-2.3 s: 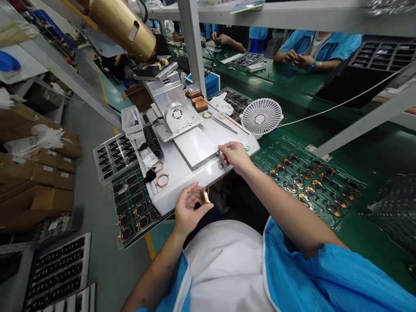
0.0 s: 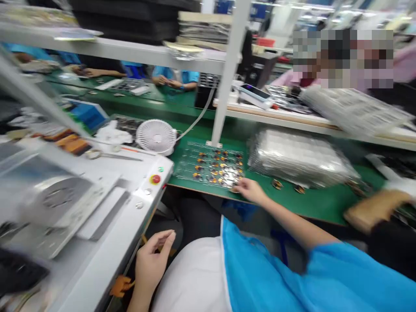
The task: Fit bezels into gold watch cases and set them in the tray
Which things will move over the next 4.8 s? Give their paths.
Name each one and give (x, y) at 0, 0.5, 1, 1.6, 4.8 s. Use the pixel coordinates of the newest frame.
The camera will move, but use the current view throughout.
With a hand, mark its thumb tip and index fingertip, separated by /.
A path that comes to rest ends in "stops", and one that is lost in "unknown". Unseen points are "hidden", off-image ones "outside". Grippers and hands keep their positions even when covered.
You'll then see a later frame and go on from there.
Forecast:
gold watch case: hidden outside outside outside (171, 232)
left hand: (177, 234)/(177, 231) (148, 284)/(150, 277) outside unknown

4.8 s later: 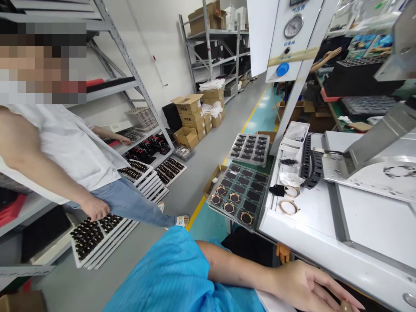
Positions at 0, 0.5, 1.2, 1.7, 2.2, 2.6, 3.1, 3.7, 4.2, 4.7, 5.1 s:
gold watch case: (346, 306) (338, 300) (325, 290) (321, 289) (344, 311) (338, 309) (314, 275) outside (324, 296) (327, 277) (325, 281)
black round bezel insert: hidden hidden hidden outside outside outside (354, 274) (385, 285) (376, 292) (380, 309) (340, 289)
left hand: outside/(361, 308) outside/(356, 306) (334, 303)/(336, 284) (333, 306)/(333, 285) outside/(365, 310) outside/(366, 288) (329, 288)/(337, 264) outside/(378, 303) outside/(368, 305) (336, 298)/(336, 267) (331, 306)/(330, 265)

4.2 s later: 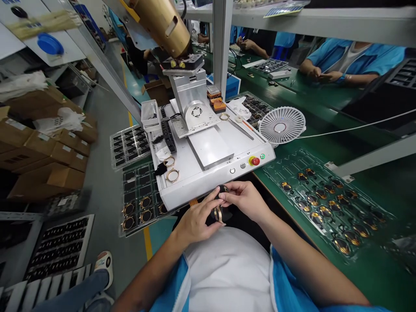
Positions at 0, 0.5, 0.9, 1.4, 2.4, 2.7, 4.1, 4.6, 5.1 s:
gold watch case: (218, 213) (209, 205) (209, 209) (211, 210) (207, 202) (208, 203) hidden hidden hidden
gold watch case: (146, 201) (146, 201) (146, 201) (146, 201) (146, 201) (146, 201) (145, 203) (145, 198) (118, 150)
black round bezel insert: (222, 190) (220, 201) (210, 208) (212, 210) (207, 202) (208, 202) hidden hidden hidden
left hand: (221, 223)/(224, 199) (210, 217)/(206, 196) (212, 223)/(204, 198) (213, 223)/(204, 200) (210, 211)/(205, 193) (215, 213)/(201, 186) (146, 205)/(148, 198) (143, 202)/(144, 196) (117, 157)/(86, 141)
right hand: (217, 195)/(216, 192) (216, 203)/(224, 203) (210, 212)/(220, 203) (210, 213)/(218, 201) (224, 154)/(234, 160) (225, 152)/(236, 159) unknown

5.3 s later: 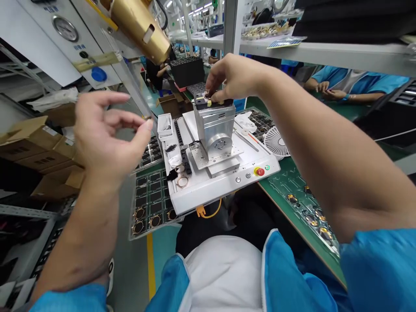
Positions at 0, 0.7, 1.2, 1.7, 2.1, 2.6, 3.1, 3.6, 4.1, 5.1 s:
gold watch case: (211, 95) (288, 153) (273, 176) (265, 183) (264, 185) (235, 210) (229, 209) (239, 226) (225, 219) (230, 223)
gold watch case: (150, 120) (210, 94) (214, 95) (214, 96) (214, 96) hidden hidden hidden hidden hidden
black round bezel insert: hidden hidden hidden hidden hidden hidden (309, 186) (253, 205) (232, 198) (232, 193)
left hand: (153, 125)/(130, 98) (216, 99)/(215, 98) (217, 105)/(211, 106) (222, 135)/(215, 116) (235, 215)/(234, 204) (237, 216)/(234, 201) (229, 215)/(225, 202) (239, 238)/(244, 207) (222, 224)/(229, 201) (236, 241)/(229, 201)
right hand: (212, 100)/(211, 91) (288, 155)/(290, 149) (274, 178)/(275, 175) (260, 185)/(263, 167) (260, 188)/(262, 171) (243, 212)/(246, 193) (304, 188)/(303, 189) (254, 202)/(245, 199) (235, 196)/(237, 199) (230, 194)/(230, 196)

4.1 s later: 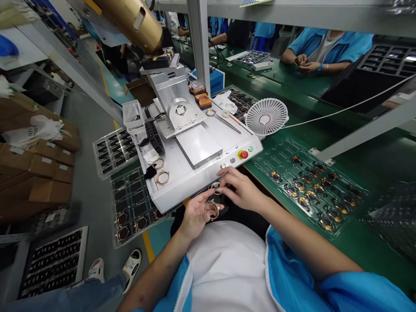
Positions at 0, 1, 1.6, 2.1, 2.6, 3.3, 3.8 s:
gold watch case: (212, 211) (217, 214) (213, 209) (206, 205) (207, 206) (208, 205) (202, 198)
black round bezel insert: (216, 188) (216, 184) (220, 190) (207, 204) (208, 205) (208, 204) (202, 197)
left hand: (209, 218)/(215, 191) (225, 230)/(214, 192) (218, 223)/(210, 190) (211, 219)/(200, 196) (211, 220)/(200, 196) (212, 216)/(202, 198) (203, 206)/(195, 192)
right hand: (220, 186)/(222, 189) (214, 185)/(215, 186) (216, 190)/(222, 191) (204, 209)/(216, 199) (206, 208)/(213, 196) (201, 207)/(216, 205) (197, 201)/(208, 194)

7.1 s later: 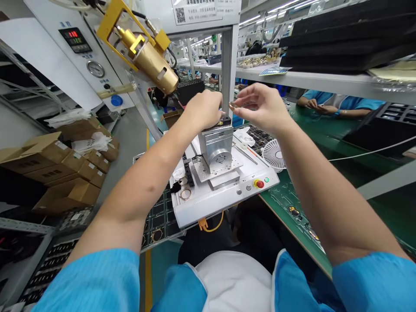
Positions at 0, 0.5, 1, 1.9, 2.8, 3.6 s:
gold watch case: (233, 105) (277, 190) (262, 201) (234, 219) (233, 235) (221, 230)
gold watch case: (218, 117) (213, 118) (209, 121) hidden hidden hidden
black round bezel insert: (293, 211) hidden hidden (297, 202) (243, 213) (229, 207)
left hand: (221, 114)/(219, 107) (217, 132)/(215, 123) (228, 178)/(224, 165) (238, 225)/(234, 213) (232, 244)/(237, 216) (219, 237)/(224, 209)
right hand: (230, 115)/(236, 102) (276, 191)/(278, 184) (260, 201)/(267, 181) (280, 203)/(290, 203) (241, 217)/(235, 207) (237, 171)/(244, 172)

